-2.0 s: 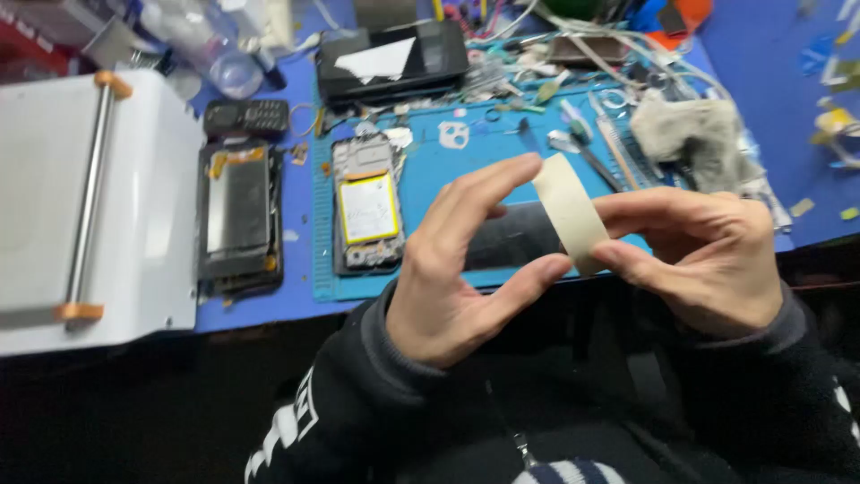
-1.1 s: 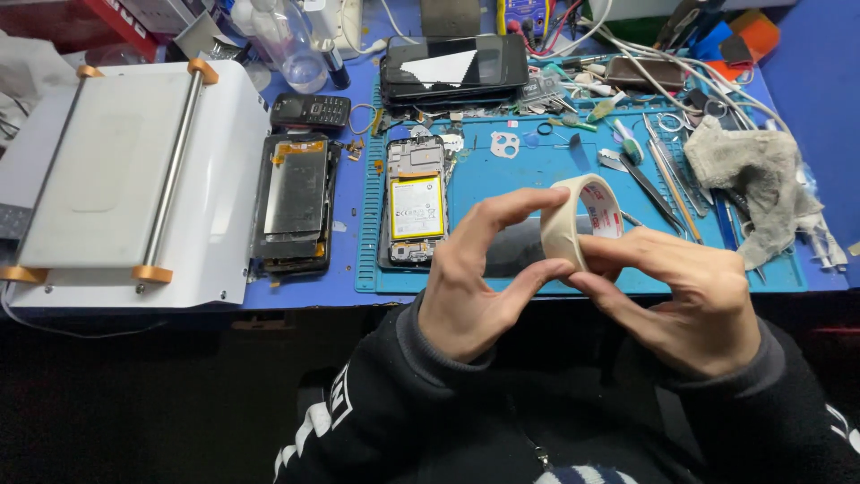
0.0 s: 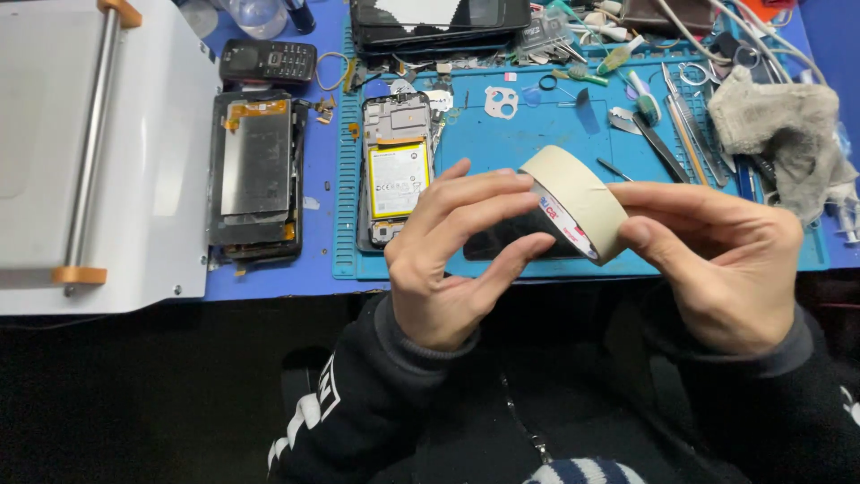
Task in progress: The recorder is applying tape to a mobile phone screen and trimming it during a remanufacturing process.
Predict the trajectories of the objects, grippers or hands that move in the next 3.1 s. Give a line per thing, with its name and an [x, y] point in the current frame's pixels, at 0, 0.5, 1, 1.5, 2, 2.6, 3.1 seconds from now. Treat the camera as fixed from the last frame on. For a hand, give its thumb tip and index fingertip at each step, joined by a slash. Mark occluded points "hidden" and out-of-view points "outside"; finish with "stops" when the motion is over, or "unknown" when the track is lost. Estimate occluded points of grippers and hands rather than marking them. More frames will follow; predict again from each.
roll of cream masking tape: [574, 204] [542, 168] [547, 182] [564, 178] [564, 202] [588, 280] [622, 241]
left hand: [544, 243]/[523, 204] [540, 222]/[516, 196] [541, 235]/[512, 221] [553, 233]/[540, 205] [541, 221]/[523, 207] [483, 259]/[451, 242] [507, 245]/[486, 195]
right hand: [624, 224]/[617, 191] [561, 230]/[567, 193] [553, 244]/[561, 214] [566, 241]/[577, 207] [557, 270]/[574, 224] [558, 326]/[594, 280] [609, 293]/[591, 260]

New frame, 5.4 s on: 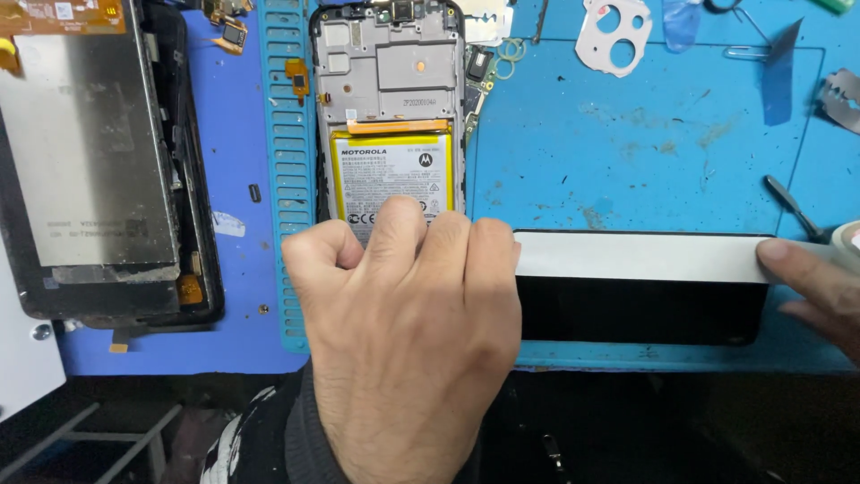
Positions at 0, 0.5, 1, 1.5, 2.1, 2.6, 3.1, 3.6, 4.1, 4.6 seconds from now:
roll of cream masking tape: hidden [847, 246] [847, 246] [839, 241] [839, 241] [840, 239] [838, 239] [829, 224] [849, 207] outside
strip of masking tape: [632, 257] [632, 255] [635, 256] [629, 255] [628, 254] [626, 253] [629, 250] [625, 234] [632, 222] [661, 239]
left hand: [475, 255]/[473, 281] [481, 255]/[479, 282] [482, 260]/[480, 283] [473, 261]/[472, 292] [474, 263]/[471, 295] [468, 265]/[467, 298] [467, 265]/[467, 301] [475, 242]/[466, 297] [614, 376]/[560, 267] [766, 430]/[652, 251]

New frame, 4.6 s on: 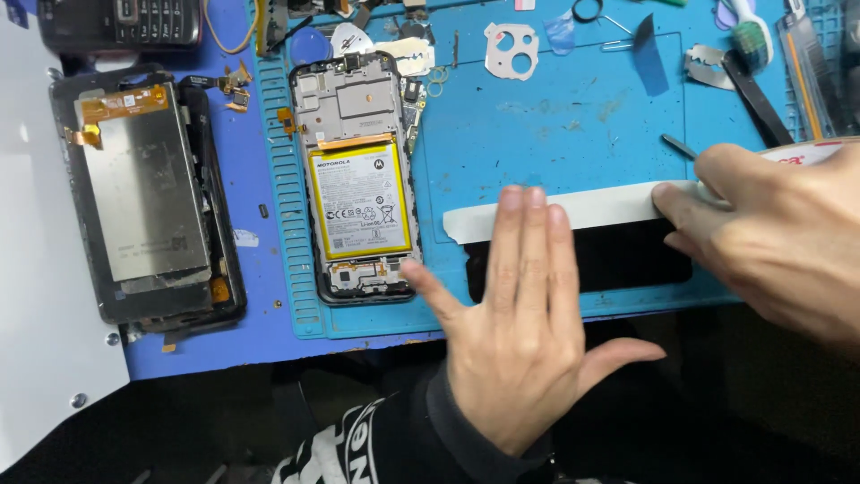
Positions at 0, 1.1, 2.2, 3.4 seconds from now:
roll of cream masking tape: [804, 161] [810, 168] hidden outside
strip of masking tape: [567, 211] [571, 207] [553, 204] [543, 196]
left hand: [663, 345]/[541, 209] [698, 328]/[633, 181] [698, 349]/[662, 197] [714, 209]/[742, 197]
right hand: [684, 237]/[667, 178] [755, 238]/[718, 125] [713, 201]/[764, 184] [792, 227]/[772, 187]

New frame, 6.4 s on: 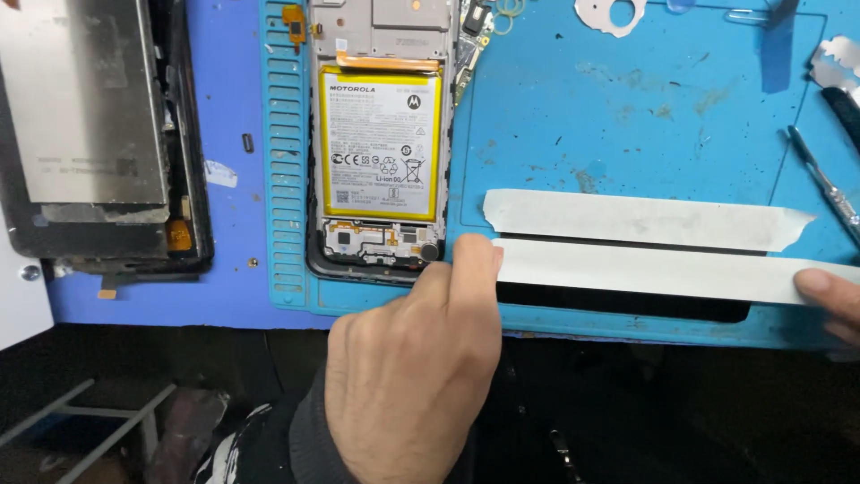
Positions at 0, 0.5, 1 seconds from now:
strip of masking tape: [645, 272] [645, 267] [627, 277]
left hand: [491, 266]/[464, 292] [466, 287]/[468, 281] [501, 276]/[479, 273]

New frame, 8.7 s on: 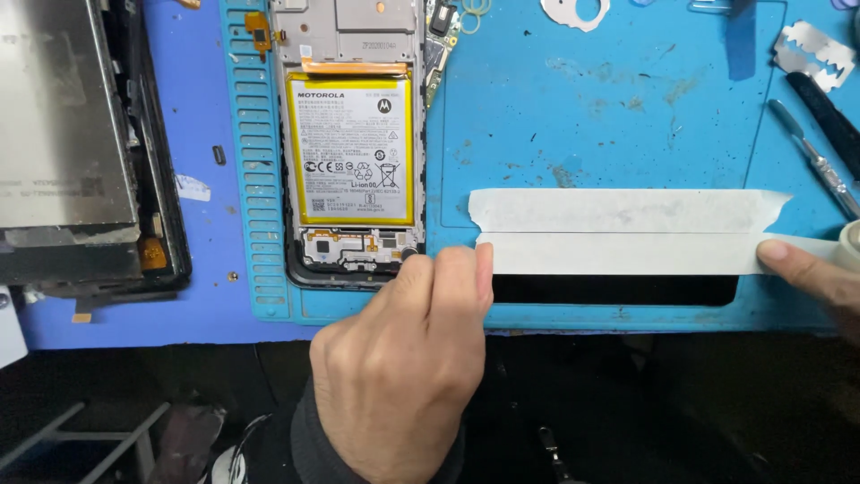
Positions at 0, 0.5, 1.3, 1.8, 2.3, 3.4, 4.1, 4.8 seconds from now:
strip of masking tape: [623, 253] [633, 225] [708, 249] [726, 241] [716, 253] [732, 282] [621, 266] [751, 332]
left hand: [490, 253]/[453, 269] [493, 264]/[470, 250] [791, 416]/[837, 247] [653, 381]/[627, 247] [692, 380]/[684, 252] outside outside [836, 444]/outside

